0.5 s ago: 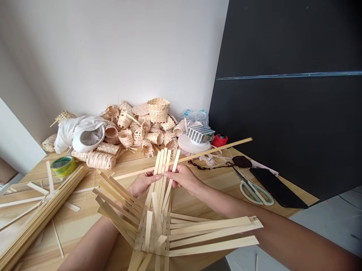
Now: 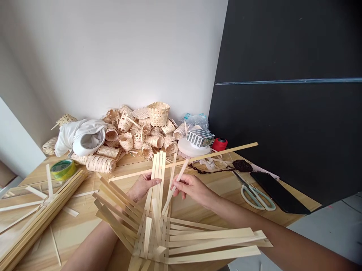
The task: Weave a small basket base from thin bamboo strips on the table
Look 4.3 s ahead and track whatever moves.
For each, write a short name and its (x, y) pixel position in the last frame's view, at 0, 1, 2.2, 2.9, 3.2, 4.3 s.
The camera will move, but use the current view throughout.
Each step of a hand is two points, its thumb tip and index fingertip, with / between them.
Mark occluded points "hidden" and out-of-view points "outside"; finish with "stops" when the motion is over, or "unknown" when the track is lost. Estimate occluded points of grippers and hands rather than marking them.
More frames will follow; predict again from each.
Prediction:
partly woven bamboo basket base: (153, 237) (154, 233) (152, 234) (154, 233) (154, 232) (157, 230)
long thin bamboo strip: (184, 162) (177, 163) (174, 167) (179, 166) (178, 167) (188, 169)
right hand: (170, 182)/(170, 187) (177, 179)/(176, 183) (168, 183)/(167, 188) (179, 185)/(178, 193) (181, 184)/(180, 192) (177, 180)/(175, 183)

